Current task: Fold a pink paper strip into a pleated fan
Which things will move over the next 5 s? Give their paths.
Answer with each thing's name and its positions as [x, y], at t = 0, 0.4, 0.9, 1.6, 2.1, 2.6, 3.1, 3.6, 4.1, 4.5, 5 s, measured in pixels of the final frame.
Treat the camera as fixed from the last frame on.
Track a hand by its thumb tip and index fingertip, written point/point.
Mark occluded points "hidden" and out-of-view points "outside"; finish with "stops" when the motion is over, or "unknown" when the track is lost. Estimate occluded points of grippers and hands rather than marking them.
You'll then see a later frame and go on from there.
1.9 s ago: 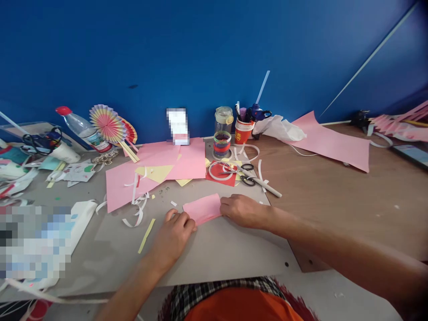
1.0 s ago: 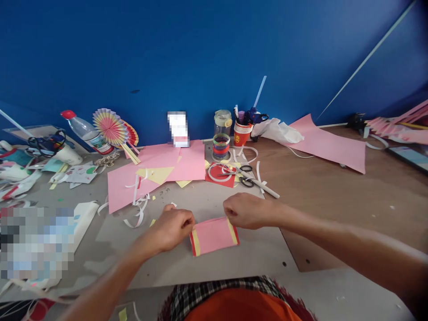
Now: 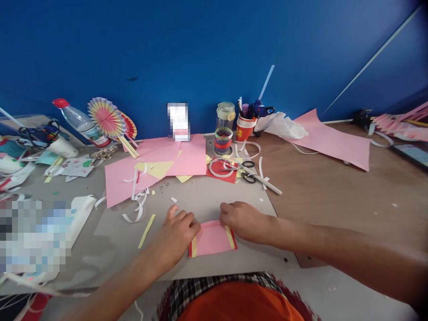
pink paper strip with red and yellow edges: [213, 238] [213, 241] [212, 218] [210, 191] [210, 192] [211, 199] [211, 199] [212, 199] stops
left hand: [185, 228]/[193, 233] [186, 229]/[195, 234] [193, 215]/[194, 215] [197, 191]/[199, 192] [199, 191]/[200, 195] [197, 196]/[201, 200] [195, 197]/[198, 204] [197, 196]/[206, 195] [199, 195]/[205, 198] [199, 195]/[206, 198] [199, 195]/[202, 200]
right hand: [233, 222]/[229, 225] [234, 225]/[226, 223] [232, 204]/[227, 208] [227, 187]/[220, 188] [225, 192]/[221, 194] [224, 190]/[221, 197] [224, 193]/[221, 199] [223, 192]/[220, 200] [221, 193]/[212, 194] [222, 193]/[219, 199] [224, 191]/[219, 195]

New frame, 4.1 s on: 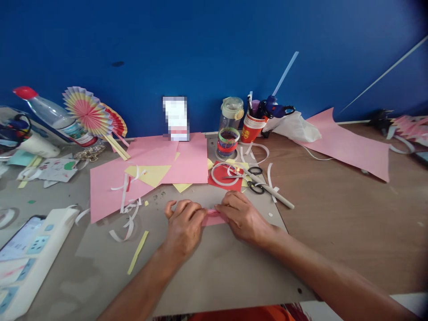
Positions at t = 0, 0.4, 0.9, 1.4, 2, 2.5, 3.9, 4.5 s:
left hand: [200, 212]/[207, 214] [200, 211]/[208, 214] [200, 210]/[203, 215] [197, 213]/[196, 221] [197, 213]/[200, 218] [194, 210]/[197, 213] [196, 221]/[201, 222] [194, 222]/[198, 226]
right hand: [227, 210]/[216, 210] [227, 210]/[223, 215] [229, 205]/[223, 209] [232, 206]/[229, 212] [234, 206]/[232, 210] [235, 207]/[233, 210] [229, 214]/[232, 220] [230, 217]/[231, 221]

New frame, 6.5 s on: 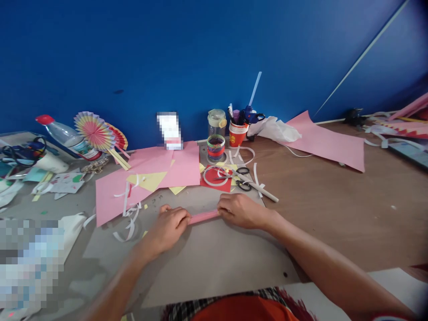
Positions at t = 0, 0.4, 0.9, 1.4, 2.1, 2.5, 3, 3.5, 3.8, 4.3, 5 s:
pink paper strip with red and yellow edges: [204, 217] [209, 236] [207, 226] [204, 230] [203, 237] [203, 238] [202, 224] [206, 217] [206, 214] stops
left hand: [187, 216]/[189, 224] [189, 228]/[191, 233] [189, 219]/[190, 226] [182, 230]/[186, 234] [177, 235]/[188, 237] [177, 233]/[188, 236] [190, 234]/[193, 223] [195, 220]/[199, 214] [196, 218]/[201, 213] [199, 215]/[202, 218] [198, 219]/[204, 220]
right hand: [221, 209]/[223, 214] [230, 214]/[232, 222] [221, 210]/[224, 212] [220, 218]/[224, 224] [226, 230]/[225, 233] [228, 229]/[219, 226] [221, 222]/[222, 228] [225, 213]/[223, 220] [224, 212]/[220, 216] stops

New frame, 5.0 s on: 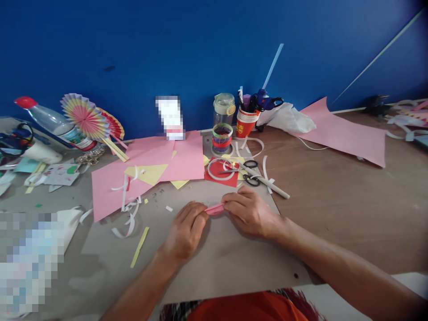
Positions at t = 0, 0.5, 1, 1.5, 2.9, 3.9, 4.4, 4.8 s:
left hand: [202, 217]/[209, 218] [204, 212]/[210, 203] [200, 212]/[211, 208] [202, 215]/[212, 211] [205, 217]/[212, 211] [201, 215]/[206, 220] [197, 210]/[201, 212] [197, 210]/[202, 211]
right hand: [233, 207]/[226, 212] [233, 208]/[221, 208] [231, 209]/[218, 205] [224, 217]/[216, 205] [226, 209]/[225, 216] [228, 203]/[232, 212] [223, 199]/[229, 209] [224, 200]/[228, 207]

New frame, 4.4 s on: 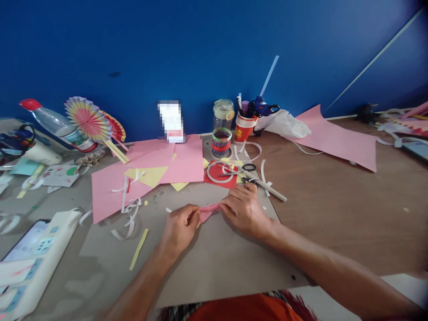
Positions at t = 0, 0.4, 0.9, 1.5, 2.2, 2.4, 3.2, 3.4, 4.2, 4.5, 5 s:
left hand: [197, 212]/[201, 213] [197, 212]/[202, 213] [201, 221]/[198, 202] [195, 211]/[200, 211] [197, 222]/[203, 219] [198, 222]/[201, 223] [194, 217]/[196, 219] stops
right hand: [223, 201]/[229, 211] [223, 202]/[227, 208] [230, 199]/[232, 207] [226, 207]/[223, 210] [228, 213]/[229, 219] [230, 213]/[231, 219] [225, 209]/[226, 213] [224, 207]/[227, 213] [222, 200]/[224, 202] stops

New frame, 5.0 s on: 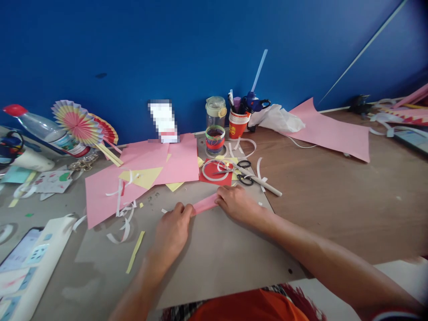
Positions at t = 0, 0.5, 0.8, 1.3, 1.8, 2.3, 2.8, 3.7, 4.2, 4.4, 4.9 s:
pink paper strip with red and yellow edges: [205, 204] [204, 206] [202, 206] [204, 205] [205, 208] [209, 202] [209, 205] [207, 209] [204, 211] stops
left hand: [187, 215]/[190, 217] [190, 214]/[192, 217] [189, 216]/[195, 217] [195, 214]/[196, 217] [199, 213]/[198, 212] [196, 203]/[197, 209] [198, 204]/[199, 210] [192, 210]/[196, 213] [187, 212]/[192, 216] [186, 214]/[191, 216] [184, 214]/[185, 219]
right hand: [217, 197]/[221, 198] [219, 199]/[218, 201] [217, 203]/[217, 209] [216, 204]/[219, 208] [215, 205]/[218, 207] [221, 202]/[221, 202] [221, 200]/[223, 205] stops

